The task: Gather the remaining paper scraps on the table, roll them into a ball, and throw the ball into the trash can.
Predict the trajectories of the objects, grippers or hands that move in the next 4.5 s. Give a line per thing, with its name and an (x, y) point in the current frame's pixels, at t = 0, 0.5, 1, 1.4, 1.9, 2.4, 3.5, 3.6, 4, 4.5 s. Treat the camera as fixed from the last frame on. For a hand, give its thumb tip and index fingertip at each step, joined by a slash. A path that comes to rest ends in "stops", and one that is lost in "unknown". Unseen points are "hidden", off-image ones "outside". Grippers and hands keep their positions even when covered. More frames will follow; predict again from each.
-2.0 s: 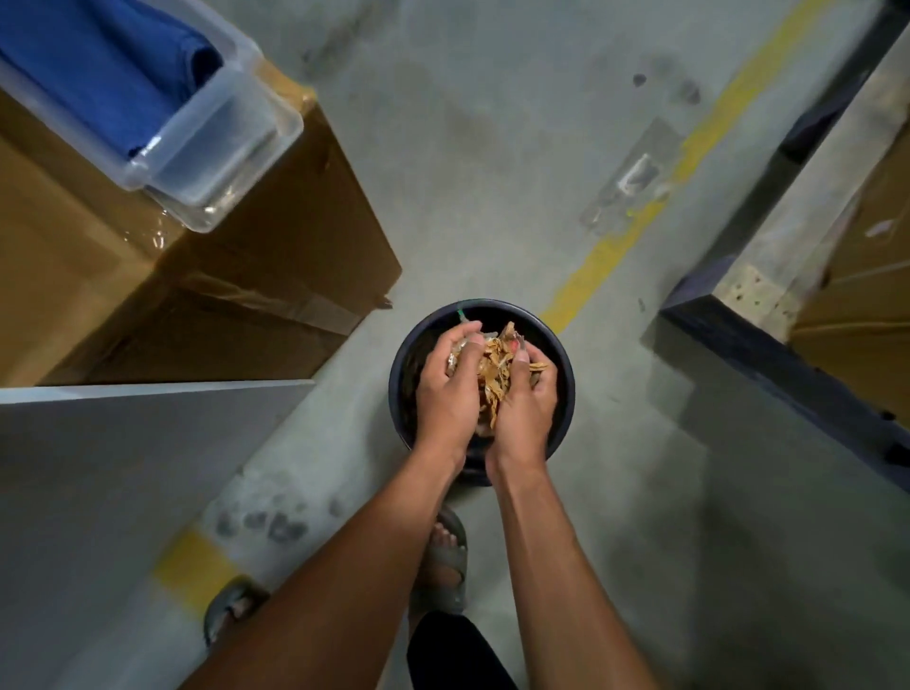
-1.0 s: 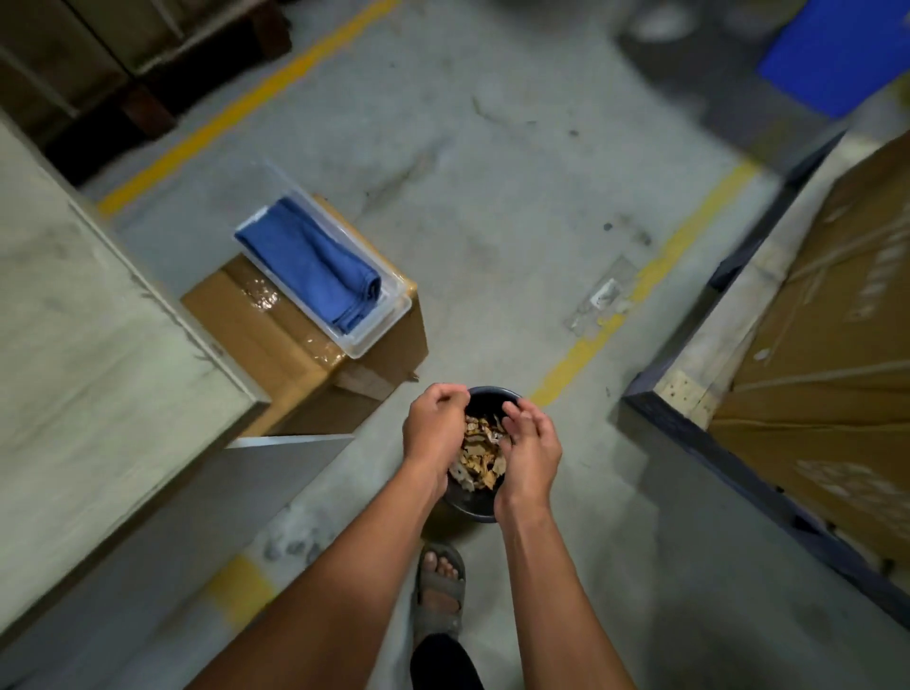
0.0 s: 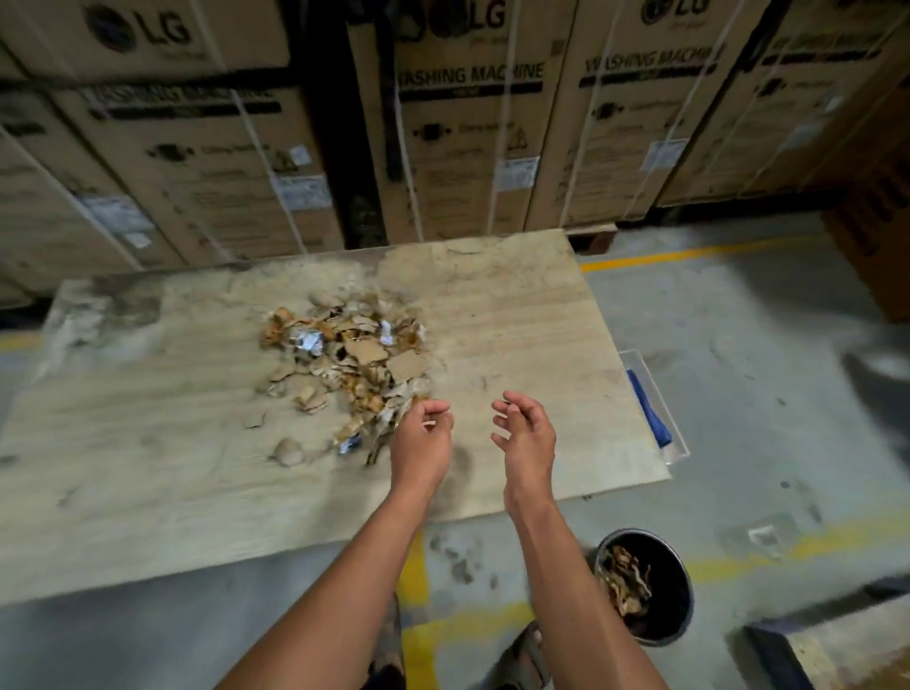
bunch of brown and white paper scraps: (330, 333) (330, 333) (330, 333) (330, 333) (351, 333) (351, 335) (352, 344) (351, 344) (355, 349) (338, 335)
bunch of torn cardboard scraps: (373, 398) (373, 398) (334, 393) (318, 382) (280, 370) stops
left hand: (445, 410)/(449, 404) (299, 445)/(259, 428) (298, 405)/(282, 385) (309, 377)/(298, 359) (298, 309)/(269, 297) (309, 315)/(296, 308) (344, 338)/(324, 306) (342, 338)/(326, 309) (339, 340)/(327, 322) (309, 318)/(305, 310)
right hand: (512, 411)/(504, 397) (390, 406)/(421, 385) (377, 387)/(410, 376) (360, 366)/(392, 350) (366, 296)/(406, 281) (326, 287)/(341, 264) (325, 289)/(336, 272) (326, 288)/(335, 272) (350, 307)/(341, 301) (335, 308)/(320, 298)

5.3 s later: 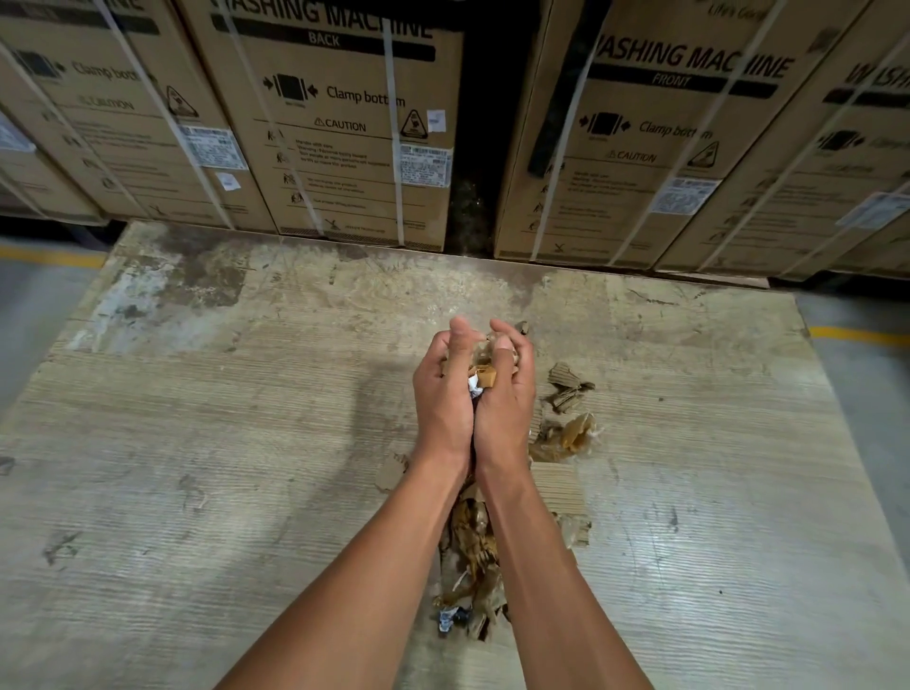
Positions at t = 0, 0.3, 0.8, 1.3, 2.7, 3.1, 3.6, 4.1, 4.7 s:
bunch of brown and white paper scraps: (481, 367) (492, 375) (565, 407) (906, 568) outside outside outside stops
left hand: (460, 323)/(486, 351) (487, 340)/(494, 368) (583, 378)/(582, 387) outside outside outside outside outside (630, 550)/(641, 536)
right hand: (503, 340)/(487, 326) (510, 347)/(512, 327) (600, 374)/(591, 346) outside outside outside outside outside (672, 573)/(665, 548)

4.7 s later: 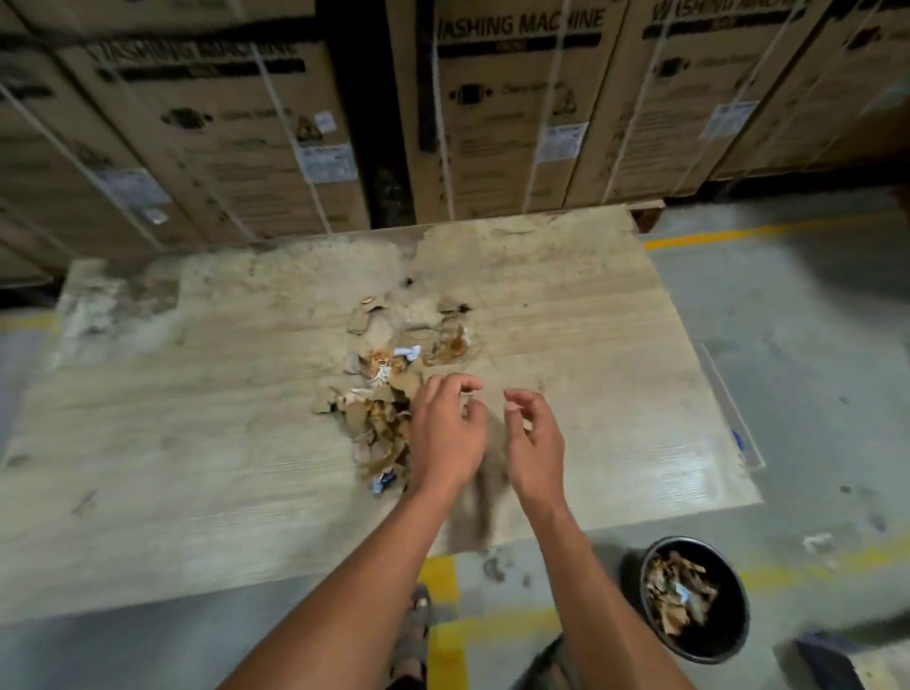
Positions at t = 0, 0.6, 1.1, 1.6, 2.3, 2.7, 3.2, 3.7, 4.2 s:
bunch of torn cardboard scraps: (381, 420) (407, 404) (401, 401) (405, 407) (412, 414) (418, 427) (400, 391) (404, 369) (423, 366)
left hand: (474, 397)/(480, 387) (386, 380)/(371, 369) (406, 372)/(399, 355) (412, 397)/(400, 370) (397, 394)/(389, 369) (397, 393)/(386, 365) (394, 387)/(393, 376) (415, 358)/(401, 357) (423, 354)/(425, 354)
right hand: (512, 409)/(503, 394) (422, 385)/(442, 361) (423, 378)/(409, 364) (439, 369)/(450, 349) (449, 402)/(449, 380) (467, 438)/(476, 410) (428, 381)/(421, 364) (431, 355)/(412, 368) (440, 355)/(431, 345)

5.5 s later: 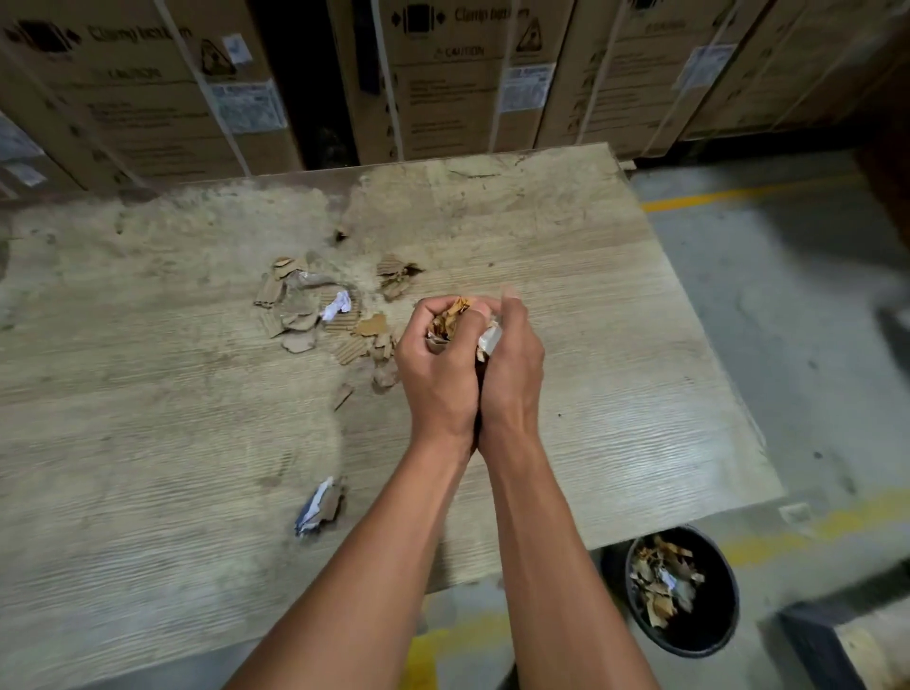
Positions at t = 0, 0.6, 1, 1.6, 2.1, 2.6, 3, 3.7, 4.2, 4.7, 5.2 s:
bunch of torn cardboard scraps: (464, 330) (759, 404) outside (770, 575) (695, 572) (691, 577) (686, 573) (686, 573) (686, 573) (686, 573) hidden
small wad of cardboard and paper scraps: (334, 313) (334, 313) (334, 313) (334, 313) (334, 313) (334, 313) (334, 313) (334, 313) (334, 313) (351, 316) (371, 302)
left hand: (477, 315)/(473, 319) (807, 401)/(798, 396) outside (809, 581)/(794, 574) (695, 551)/(704, 554) (678, 533)/(695, 544) (714, 530)/(729, 543) (862, 427)/(857, 422) (388, 463)/(348, 413) (361, 353)/(313, 311) (358, 259)/(314, 207)
right hand: (504, 293)/(459, 304) (834, 398)/(784, 382) outside (813, 591)/(783, 571) (740, 585)/(711, 570) (744, 605)/(727, 587) (776, 586)/(762, 567) (909, 464)/(881, 446) (463, 414)/(453, 394) (394, 334)/(446, 306) (358, 298)/(407, 258)

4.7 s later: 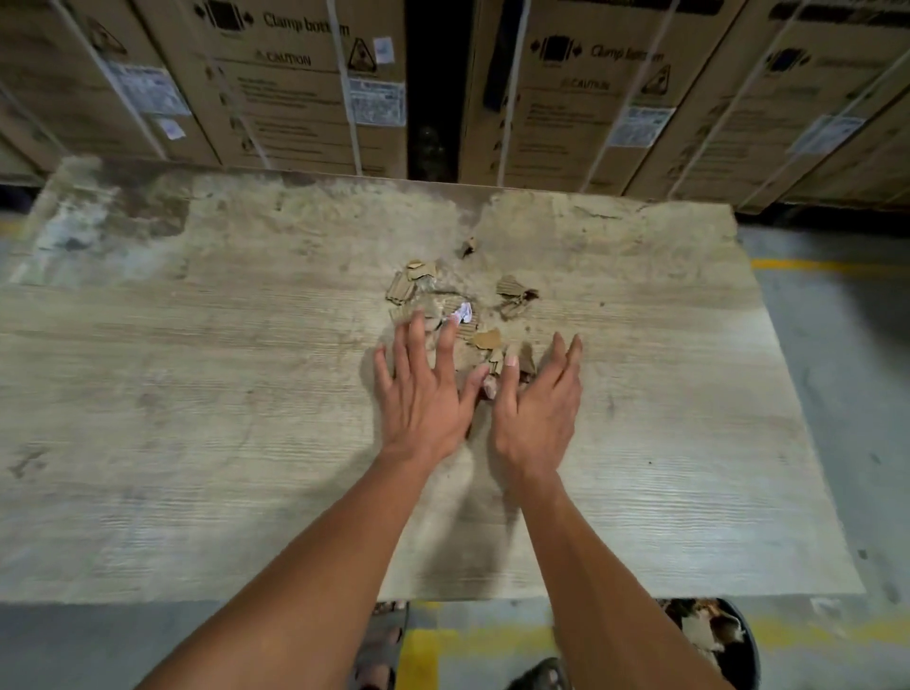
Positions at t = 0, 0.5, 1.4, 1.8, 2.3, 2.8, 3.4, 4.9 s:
small wad of cardboard and paper scraps: (462, 324) (478, 312) (509, 323) (509, 334) (501, 317) (451, 305) (411, 300) (378, 306)
left hand: (477, 364)/(440, 317) (488, 277)/(456, 222) (511, 306)/(518, 288) (507, 314)/(514, 303) (491, 285)/(500, 294) (467, 274)/(468, 267) (420, 266)/(445, 270) (397, 273)/(388, 270)
right hand: (517, 355)/(562, 337) (482, 313)/(529, 284) (528, 312)/(542, 291) (539, 311)/(540, 298) (534, 293)/(531, 276) (496, 264)/(498, 254) (438, 252)/(465, 228) (499, 331)/(494, 299)

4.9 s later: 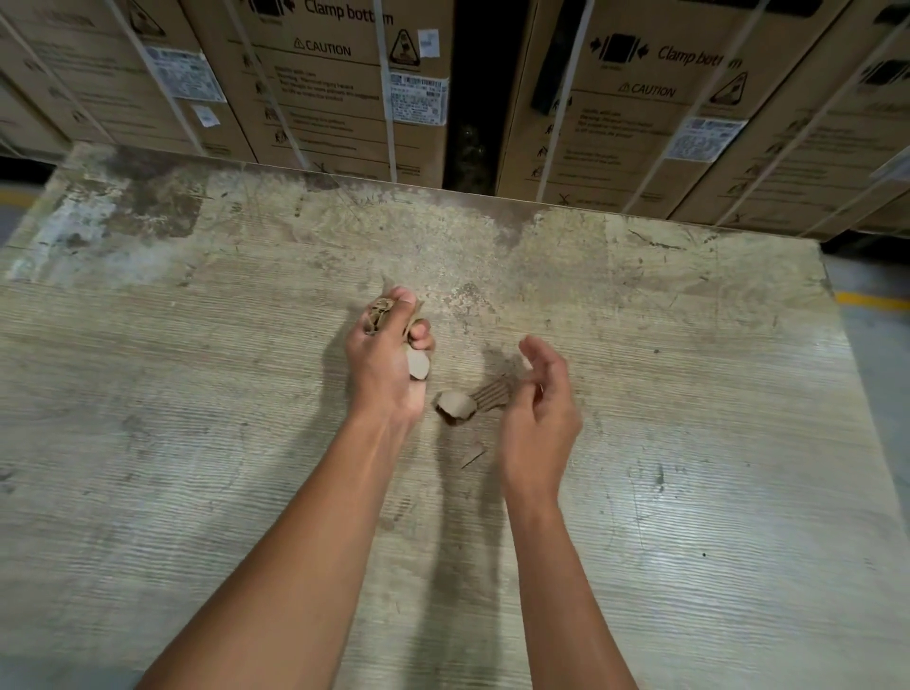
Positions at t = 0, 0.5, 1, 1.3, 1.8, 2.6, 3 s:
small wad of cardboard and paper scraps: (397, 333) (334, 364) (335, 367) (345, 367) (361, 374) (359, 374) (351, 371)
left hand: (420, 302)/(410, 298) (360, 337)/(345, 331) (361, 341)/(349, 336) (368, 338)/(356, 333) (366, 328)/(378, 336) (373, 330)/(366, 333) (368, 331)/(359, 335)
right hand: (534, 379)/(531, 340) (381, 429)/(403, 393) (417, 430)/(402, 393) (406, 391)/(414, 371) (387, 395)/(389, 385) (456, 415)/(450, 391) (417, 427)/(415, 398)

